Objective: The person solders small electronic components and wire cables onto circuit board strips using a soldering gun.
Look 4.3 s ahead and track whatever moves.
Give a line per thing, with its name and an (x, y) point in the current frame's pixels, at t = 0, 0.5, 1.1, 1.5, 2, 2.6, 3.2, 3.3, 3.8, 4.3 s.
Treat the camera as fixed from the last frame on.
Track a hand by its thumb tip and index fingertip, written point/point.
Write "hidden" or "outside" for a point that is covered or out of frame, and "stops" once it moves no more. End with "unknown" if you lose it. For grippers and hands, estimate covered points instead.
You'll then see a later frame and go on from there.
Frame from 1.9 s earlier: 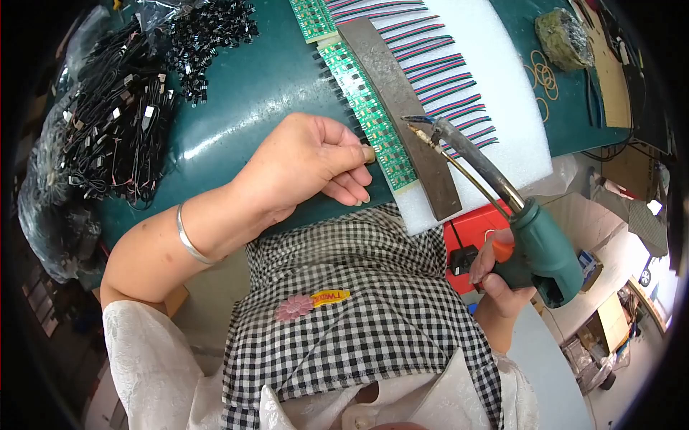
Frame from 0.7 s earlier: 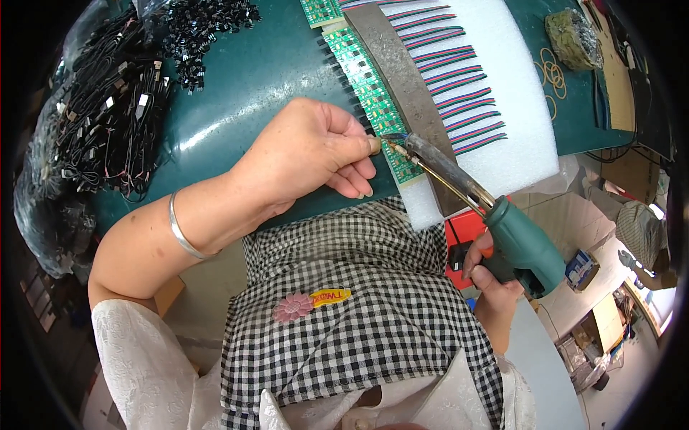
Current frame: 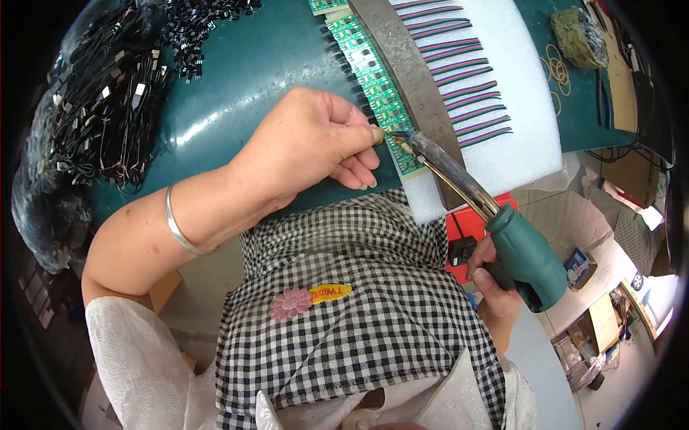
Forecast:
green soldering gun: (512, 232) (541, 229) (561, 220) (563, 207) (559, 201) (563, 196) (529, 180) (528, 180) (527, 179) (485, 177)
right hand: (472, 271)/(487, 251) (495, 281)/(506, 227) (514, 273)/(529, 212) (515, 265)/(530, 206) (504, 261)/(522, 192) (504, 255)/(523, 189) (448, 252)/(492, 178) (444, 253)/(484, 182) (445, 232)/(484, 178) (434, 226)/(454, 185)

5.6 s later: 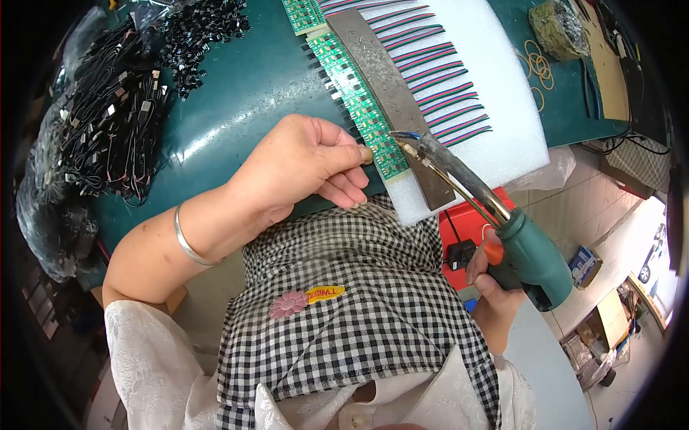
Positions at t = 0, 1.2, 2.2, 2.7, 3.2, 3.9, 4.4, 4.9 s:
green soldering gun: (522, 235) (510, 231) (498, 230) (501, 237) (517, 236) (507, 238) (561, 218) (616, 115)
small black component: (372, 156) hidden (370, 152) (370, 153) (370, 153) (369, 154) (367, 151) (358, 153)
right hand: (471, 282)/(490, 229) (474, 277)/(486, 231) (464, 270)/(472, 250) (463, 276)/(473, 254) (478, 280)/(487, 246) (468, 276)/(484, 255) (519, 269)/(525, 214) (605, 137)/(594, 107)

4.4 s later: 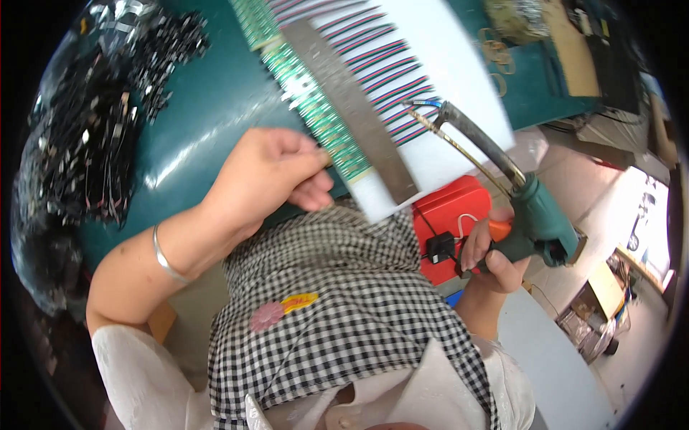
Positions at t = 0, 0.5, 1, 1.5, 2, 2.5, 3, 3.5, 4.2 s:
green soldering gun: (532, 201) (582, 92) (598, 135) (563, 143) (536, 137) (451, 112) (441, 129) (509, 188) (487, 229)
small black component: hidden hidden hidden hidden hidden (373, 206) (375, 216) (341, 169) hidden
left hand: (331, 152)/(326, 171) (319, 157)/(319, 170) (193, 72)/(195, 64) (204, 54)/(205, 52) (214, 63)/(209, 59) (359, 213)/(344, 179) (365, 225)/(365, 215) (335, 162)/(334, 175) unknown
right hand: (495, 256)/(495, 201) (571, 116)/(558, 89) (569, 163)/(568, 130) (506, 196)/(522, 142) (479, 205)/(493, 144) (382, 216)/(416, 138) (387, 218)/(403, 158) (441, 243)/(468, 186) (449, 270)/(459, 238)

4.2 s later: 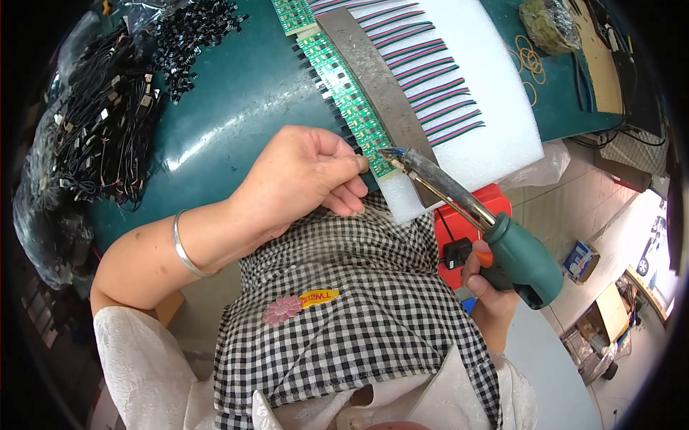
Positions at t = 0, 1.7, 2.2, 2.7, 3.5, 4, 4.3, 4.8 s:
green soldering gun: (509, 239) (502, 239) (522, 235) (527, 228) (542, 211) (539, 200) (522, 175) (510, 178)
right hand: (468, 277)/(481, 246) (463, 275)/(472, 247) (480, 284)/(490, 237) (481, 280)/(492, 226) (494, 264)/(508, 208) (487, 255)/(502, 198) (449, 249)/(472, 185) (426, 245)/(461, 181)

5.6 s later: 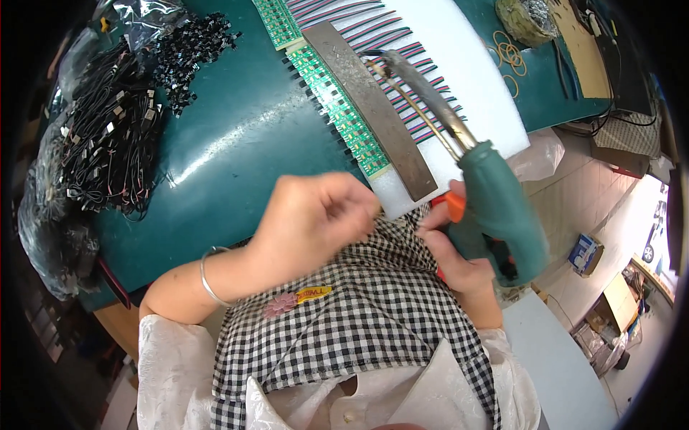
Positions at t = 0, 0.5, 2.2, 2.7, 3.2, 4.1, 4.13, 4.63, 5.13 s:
green soldering gun: (487, 174) (512, 236) (499, 244) (507, 238) (513, 240) (503, 236) (503, 236) (545, 210) (610, 119)
small black component: (380, 210) (365, 175) (366, 174) (366, 174) (367, 174) (362, 170) (362, 170) (362, 164) (356, 169)
left hand: (372, 208)/(374, 208) (363, 169)/(359, 184) (365, 169)/(362, 184) unknown
right hand: (424, 236)/(447, 183) (466, 282)/(484, 235) (464, 275)/(476, 252) (475, 281)/(484, 247) (478, 282)/(488, 249) (470, 275)/(479, 247) (470, 274)/(481, 248) (504, 263)/(511, 210) (589, 140)/(584, 111)

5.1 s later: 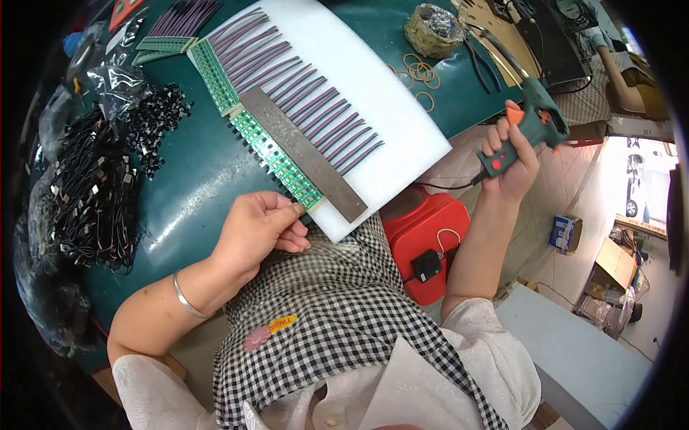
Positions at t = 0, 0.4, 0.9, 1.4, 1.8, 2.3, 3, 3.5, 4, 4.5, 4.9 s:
green soldering gun: (536, 102) (534, 100) (471, 108) (415, 82) (358, 96) (323, 134) (363, 112) (399, 73) (367, 69) (362, 56) (368, 50)
flat metal bar: (305, 153) (305, 153) (305, 153) (305, 153) (305, 153) (299, 149) (329, 134) stops
black USB cable: hidden hidden hidden (119, 196) (148, 219) (236, 196) (259, 182) (305, 187) (305, 189) (259, 181) (261, 187)
left hand: (301, 203)/(301, 217) (305, 202)/(307, 214) (206, 192)/(201, 180) (125, 202)/(111, 194) (146, 221)/(125, 194) (238, 199)/(229, 188) (269, 183)/(257, 183) (301, 192)/(303, 188) (295, 193)/(296, 185) (287, 172)/(288, 170) (290, 165)/(291, 164)
right hand: (518, 130)/(510, 103) (510, 123)/(511, 101) (425, 161)/(447, 127) (387, 161)/(399, 115) (345, 160)/(363, 115) (321, 185)/(337, 132) (349, 162)/(366, 121) (324, 200)/(342, 101) (325, 189)/(335, 106) (318, 174)/(331, 92) (315, 167)/(334, 89)

